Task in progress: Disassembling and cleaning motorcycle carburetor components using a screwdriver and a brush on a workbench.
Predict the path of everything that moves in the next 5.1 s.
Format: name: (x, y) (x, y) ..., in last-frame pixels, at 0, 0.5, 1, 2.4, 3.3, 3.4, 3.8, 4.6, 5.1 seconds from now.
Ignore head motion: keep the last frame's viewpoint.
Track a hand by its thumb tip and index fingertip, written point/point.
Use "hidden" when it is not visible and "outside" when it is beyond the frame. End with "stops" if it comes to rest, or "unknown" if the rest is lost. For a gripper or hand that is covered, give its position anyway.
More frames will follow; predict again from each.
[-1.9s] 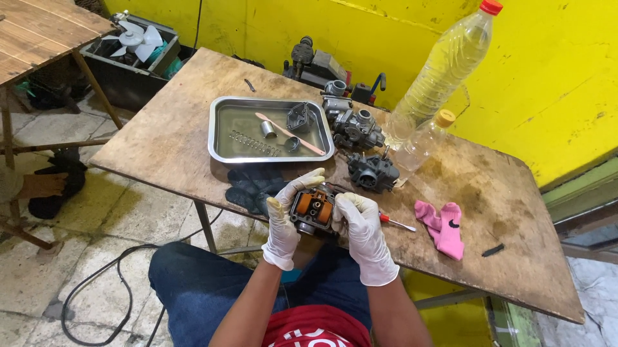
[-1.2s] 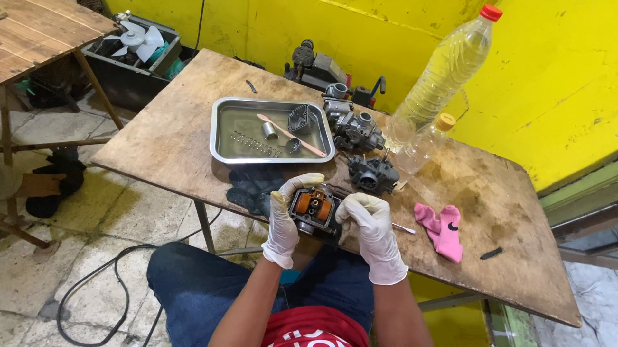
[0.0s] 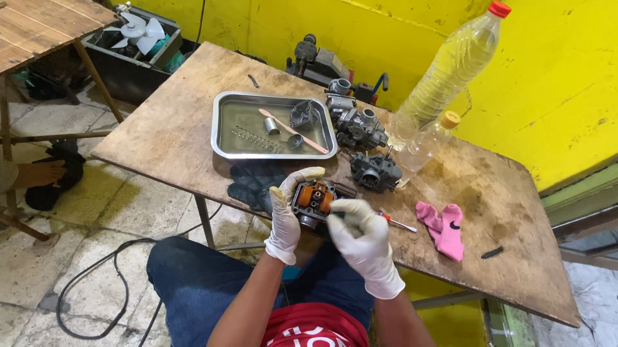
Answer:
gray metal carburetor body: (314, 204) (309, 199) (306, 194) (311, 205) (312, 204) stops
orange carburetor float: (315, 198) (311, 193) (306, 190) (309, 198) (313, 193) (313, 194) (316, 191) (293, 123) (248, 122)
right hand: (331, 221)/(331, 206) (313, 207)/(316, 213) (301, 202)/(313, 208) (261, 128)/(256, 124) (321, 208)/(327, 184) (323, 207)/(329, 185) (325, 204)/(330, 180) (302, 136)/(307, 121) (259, 132)/(259, 118)

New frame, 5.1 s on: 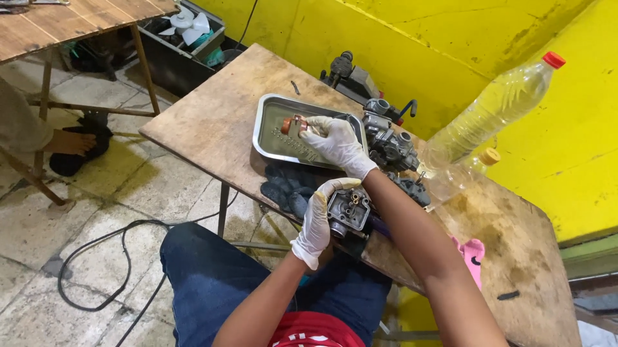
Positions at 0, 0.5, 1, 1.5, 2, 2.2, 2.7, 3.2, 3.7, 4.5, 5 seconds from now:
gray metal carburetor body: (348, 210) (346, 210) (349, 211) (351, 211) (350, 210) (348, 210) (349, 209) (350, 207) (344, 205) (344, 203) (351, 196)
left hand: (321, 187)/(359, 181) (321, 189)/(359, 182) (317, 190)/(361, 181) (318, 190)/(363, 182) (317, 188)/(360, 180) (315, 189)/(359, 180) (315, 188)/(359, 180) (325, 183)/(353, 176) (324, 184)/(351, 176) (319, 181)/(347, 173) (317, 184)/(342, 161)
right hand: (299, 137)/(301, 123) (341, 146)/(335, 138) (384, 204)/(376, 190) (379, 202)/(379, 190) (374, 204)/(374, 199) (372, 205)/(372, 197) (361, 230)/(362, 232) (377, 218)/(367, 219) (356, 218)/(365, 215) (350, 235)/(359, 180) (345, 221)/(354, 176)

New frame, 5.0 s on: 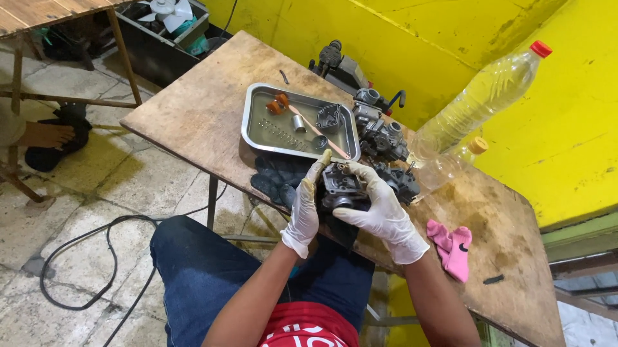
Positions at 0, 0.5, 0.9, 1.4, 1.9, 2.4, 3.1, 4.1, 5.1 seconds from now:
gray metal carburetor body: (342, 188) (346, 189) (360, 187) (363, 188) (362, 188) (363, 188) (300, 104) (278, 109) (283, 107)
orange carburetor float: (277, 103) (277, 103) (277, 103) (284, 104) (278, 105) (285, 100) (249, 72) (246, 81) (296, 99)
left hand: (307, 176)/(332, 153) (290, 176)/(318, 150) (276, 134)/(278, 117) (274, 111)/(287, 102) (266, 106)/(271, 102) (278, 105)/(281, 100) (246, 81)/(246, 72) (241, 90)/(242, 79) (292, 108)/(295, 98)
right hand: (335, 213)/(344, 168) (337, 208)/(351, 165) (357, 200)/(374, 163) (357, 206)/(375, 161) (360, 203)/(377, 161) (357, 205)/(372, 161) (287, 104)/(306, 84) (275, 91)/(288, 86) (305, 106)/(304, 98)

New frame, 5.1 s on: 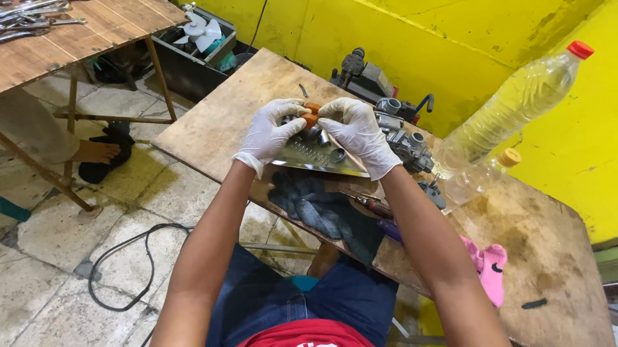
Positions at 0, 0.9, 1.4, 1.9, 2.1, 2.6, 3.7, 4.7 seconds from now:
orange carburetor float: (310, 114) (357, 153) stops
left hand: (306, 122)/(308, 112) (290, 120)/(293, 113) (282, 121)/(284, 114) (275, 124)/(277, 118) stops
right hand: (319, 120)/(318, 112) (368, 158)/(368, 154) (369, 164)/(370, 160) (375, 166)/(374, 163) (374, 167)/(374, 164) (372, 169)/(373, 168) stops

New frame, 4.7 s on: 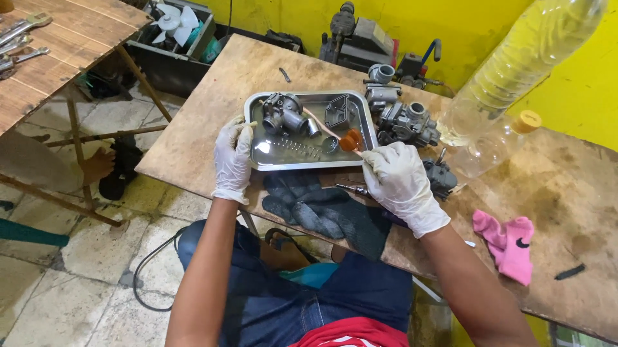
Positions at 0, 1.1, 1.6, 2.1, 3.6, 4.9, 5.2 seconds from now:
pink toothbrush: (331, 133) (331, 133) (331, 133) (331, 133) (347, 139) (366, 146) (338, 144)
small round metal cap: (330, 145) (330, 145) (330, 145) (330, 145) hidden hidden (327, 129)
left hand: (250, 126)/(254, 121) (252, 130)/(256, 122) (253, 131)/(256, 123) (251, 131)/(251, 124) (339, 151)/(335, 145) (328, 137)/(326, 136) (325, 137)/(322, 136)
right hand: (365, 163)/(365, 159) (368, 156)/(368, 153) (365, 160)/(365, 154) (365, 163)/(369, 158) (371, 164)/(372, 160) (371, 162)/(373, 160) (379, 146)/(380, 144)

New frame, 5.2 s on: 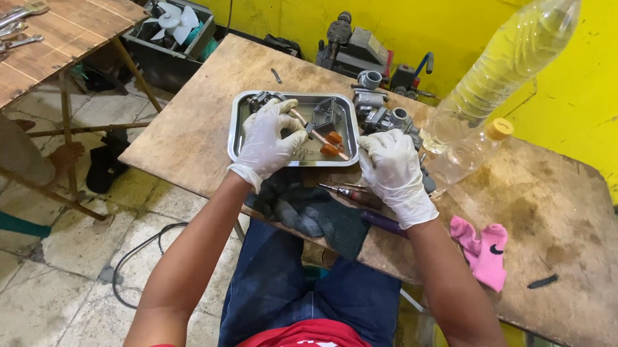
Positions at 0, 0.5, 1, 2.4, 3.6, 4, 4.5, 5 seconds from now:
orange carburetor float: (332, 144) (332, 144) hidden hidden hidden (304, 118) (303, 120) (296, 148)
pink toothbrush: (321, 138) (321, 138) (321, 138) hidden hidden (298, 103) (284, 92) (289, 100)
small round metal cap: (309, 127) (317, 134) (319, 139) (319, 211) stops
left hand: (307, 135)/(305, 134) (313, 141)/(315, 139) (317, 144)/(318, 143) (344, 156)/(351, 146) (342, 102)/(340, 102) (313, 75)/(318, 75) (275, 49)/(287, 43) (271, 54)/(289, 45)
right hand: (359, 147)/(360, 145) (324, 149)/(327, 135) (326, 146)/(326, 144) (361, 189)/(358, 182) (359, 178)/(356, 171) (350, 175)/(347, 169) stops

